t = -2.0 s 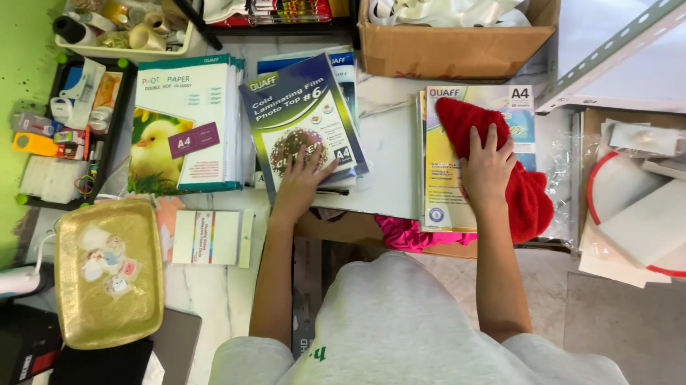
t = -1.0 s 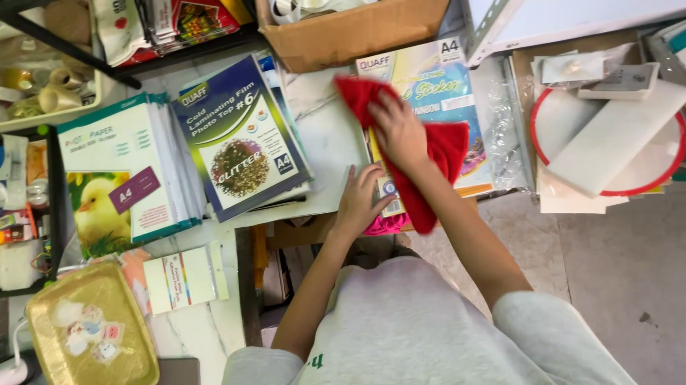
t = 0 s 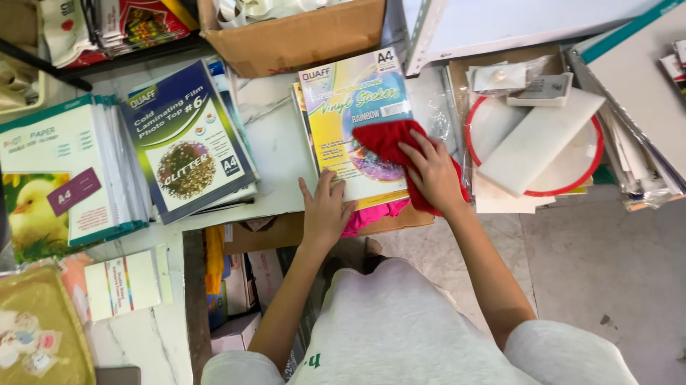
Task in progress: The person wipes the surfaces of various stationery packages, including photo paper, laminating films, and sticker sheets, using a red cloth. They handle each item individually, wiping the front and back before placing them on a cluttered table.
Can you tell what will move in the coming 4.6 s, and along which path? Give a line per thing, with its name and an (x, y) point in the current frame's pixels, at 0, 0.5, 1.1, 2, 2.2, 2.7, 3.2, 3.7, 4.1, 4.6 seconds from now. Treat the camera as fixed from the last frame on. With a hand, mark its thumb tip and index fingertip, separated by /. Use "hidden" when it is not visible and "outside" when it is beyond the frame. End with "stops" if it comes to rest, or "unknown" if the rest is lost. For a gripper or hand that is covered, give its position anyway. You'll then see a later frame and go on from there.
red cloth: (407, 158) (465, 141) (507, 106) (420, 114) (396, 157) (335, 158) (296, 182) (295, 186) (284, 196) (318, 167)
Quaff rainbow vinyl sticker pack: (359, 128) (368, 134) (333, 113) (350, 159) (356, 154) (211, 123) (195, 154) (200, 150) (204, 145) (197, 137)
left hand: (355, 203)/(344, 182) (381, 201)/(383, 178) (313, 167)/(318, 154) (317, 184)/(318, 173) (314, 183)/(316, 173) (188, 186)/(183, 170) (213, 202)/(218, 176) (182, 184)/(151, 177) (168, 175)/(149, 169) (261, 171)/(261, 155)
right hand: (409, 167)/(402, 143) (475, 143)/(480, 109) (527, 118)/(551, 82) (387, 107)/(385, 81) (358, 166)/(349, 144) (324, 154)/(320, 130) (272, 159)/(265, 138) (261, 165)/(264, 151) (251, 185)/(257, 160) (302, 146)/(301, 121)

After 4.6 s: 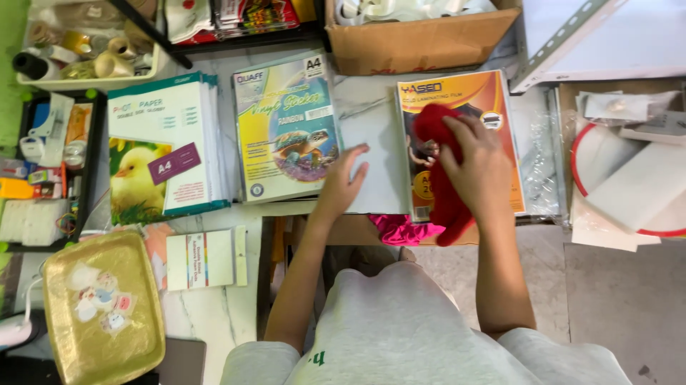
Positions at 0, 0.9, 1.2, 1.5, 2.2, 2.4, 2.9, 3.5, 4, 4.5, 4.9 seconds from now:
red cloth: (448, 171) (452, 173) (503, 157) (512, 108) outside outside (463, 164) (524, 150) (415, 147) (404, 166) (414, 152)
orange Yasen cold laminating film pack: (461, 144) (461, 144) (461, 144) (461, 144) (480, 128) (435, 119) (461, 144) (457, 147) (363, 138) (289, 101) (299, 123)
left hand: (365, 164)/(364, 148) (412, 173)/(402, 154) (440, 173)/(408, 150) (453, 183)/(443, 152) (480, 195)/(481, 168) (426, 169)/(420, 172) (401, 179)/(413, 168) (410, 169)/(425, 163) (349, 173)/(344, 159) (280, 164)/(307, 137) (320, 191)/(325, 164)
right hand: (436, 147)/(441, 121) (420, 169)/(418, 142) (481, 158)/(478, 131) (496, 87)/(500, 63) outside outside (423, 166)/(419, 139) (487, 148)/(495, 122) (413, 170)/(411, 140) (394, 146)/(397, 121) (423, 134)/(430, 112)

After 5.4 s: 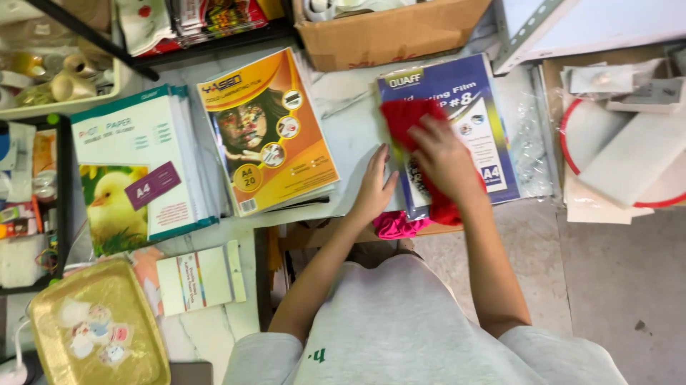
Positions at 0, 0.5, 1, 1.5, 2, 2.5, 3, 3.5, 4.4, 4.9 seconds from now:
red cloth: (427, 150) (428, 153) (442, 172) (496, 96) (525, 147) (623, 127) (441, 183) (505, 106) (443, 154) (385, 177)
Quaff #8 rainbow laminating film pack: (450, 134) (450, 134) (450, 134) (450, 134) (450, 134) (463, 112) (449, 141) (430, 148) (331, 102) (281, 130)
left hand: (399, 175)/(393, 148) (395, 166)/(386, 147) (398, 164)/(380, 144) (431, 166)/(430, 146) (485, 201)/(470, 145) (448, 166)/(440, 175) (378, 180)/(395, 161) (384, 178)/(402, 165) (321, 186)/(323, 173) (302, 184)/(319, 162)
right hand: (418, 154)/(414, 130) (404, 154)/(400, 128) (416, 170)/(410, 147) (472, 77)/(472, 53) (514, 161)/(510, 137) (649, 129)/(663, 100) (421, 202)/(410, 180) (484, 89)/(484, 65) (439, 152)/(439, 127) (384, 145)/(382, 126)

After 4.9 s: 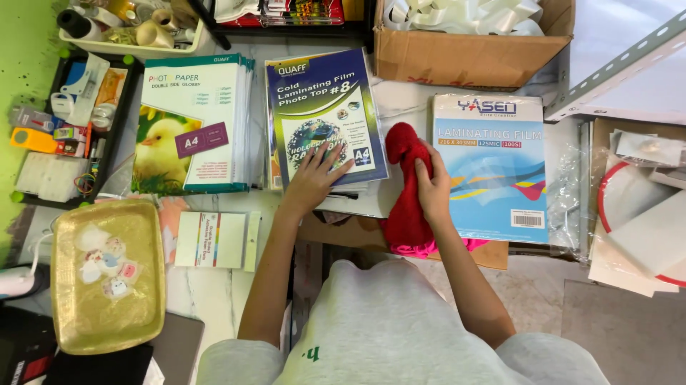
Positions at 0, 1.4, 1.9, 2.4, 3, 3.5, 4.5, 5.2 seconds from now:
red cloth: (409, 190) (490, 141) (533, 177) (548, 180) (634, 206) outside (504, 152) (497, 185)
Quaff #8 rainbow laminating film pack: (326, 120) (304, 111) stops
light blue Yasen laminating film box: (490, 169) (490, 169) (490, 169) (490, 169) (501, 159) (543, 178) (453, 187) (463, 169)
left hand: (330, 175)/(352, 158) (442, 203)/(442, 179) (509, 232)/(503, 199) (496, 245)/(509, 196) (486, 214)/(506, 191) (517, 253)/(551, 214) (432, 232)/(418, 217) (427, 219)/(442, 228)
right hand: (418, 161)/(421, 142) (485, 126)/(489, 104) (529, 166)/(532, 143) (554, 164)/(558, 142) (666, 207)/(681, 181) outside (483, 136)/(479, 116) (487, 190)/(487, 167)

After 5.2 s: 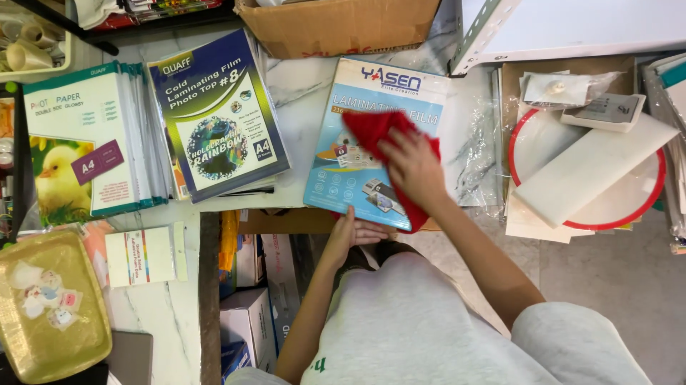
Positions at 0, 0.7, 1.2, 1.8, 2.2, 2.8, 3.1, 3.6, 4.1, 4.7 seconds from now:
red cloth: (399, 158) (429, 129) (435, 121) (490, 37) (395, 53) (472, 41) (473, 159) stops
light blue Yasen laminating film box: (375, 144) (367, 133) (367, 142) (364, 95) (337, 113) (356, 91) (355, 97) (350, 109) (348, 114) (354, 113)
left hand: (344, 204)/(369, 208) (335, 98)/(321, 88) (333, 79)/(327, 94) (292, 97)/(284, 74) (312, 111)/(297, 82) (306, 92)/(279, 61) (305, 93)/(291, 79) (292, 83)/(276, 84) (318, 93)/(300, 72) (307, 97)/(297, 92)
right hand: (391, 165)/(383, 143) (425, 100)/(439, 71) (444, 98)/(450, 84) (510, 41)/(523, 0) (358, 88)/(347, 42) (490, 67)/(509, 20) (425, 83)/outside (418, 57)/(430, 48) (396, 93)/(407, 52) (421, 94)/(440, 74)

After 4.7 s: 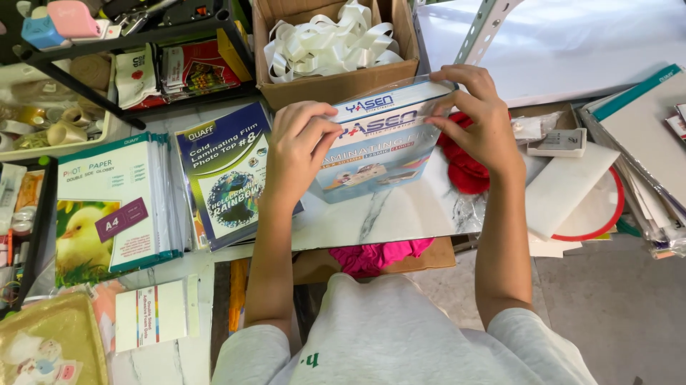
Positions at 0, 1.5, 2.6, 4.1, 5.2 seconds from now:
light blue Yasen laminating film box: (375, 141) (373, 144) (366, 147) (369, 136) (374, 126)
left hand: (337, 132)/(331, 127) (347, 100)/(341, 96) (302, 111)/(299, 107) (288, 110)/(289, 110) (302, 131)/(291, 109)
right hand: (426, 124)/(439, 106) (420, 70)/(425, 66) (330, 100)/(336, 92) (284, 148)/(282, 137) (307, 135)/(302, 115)

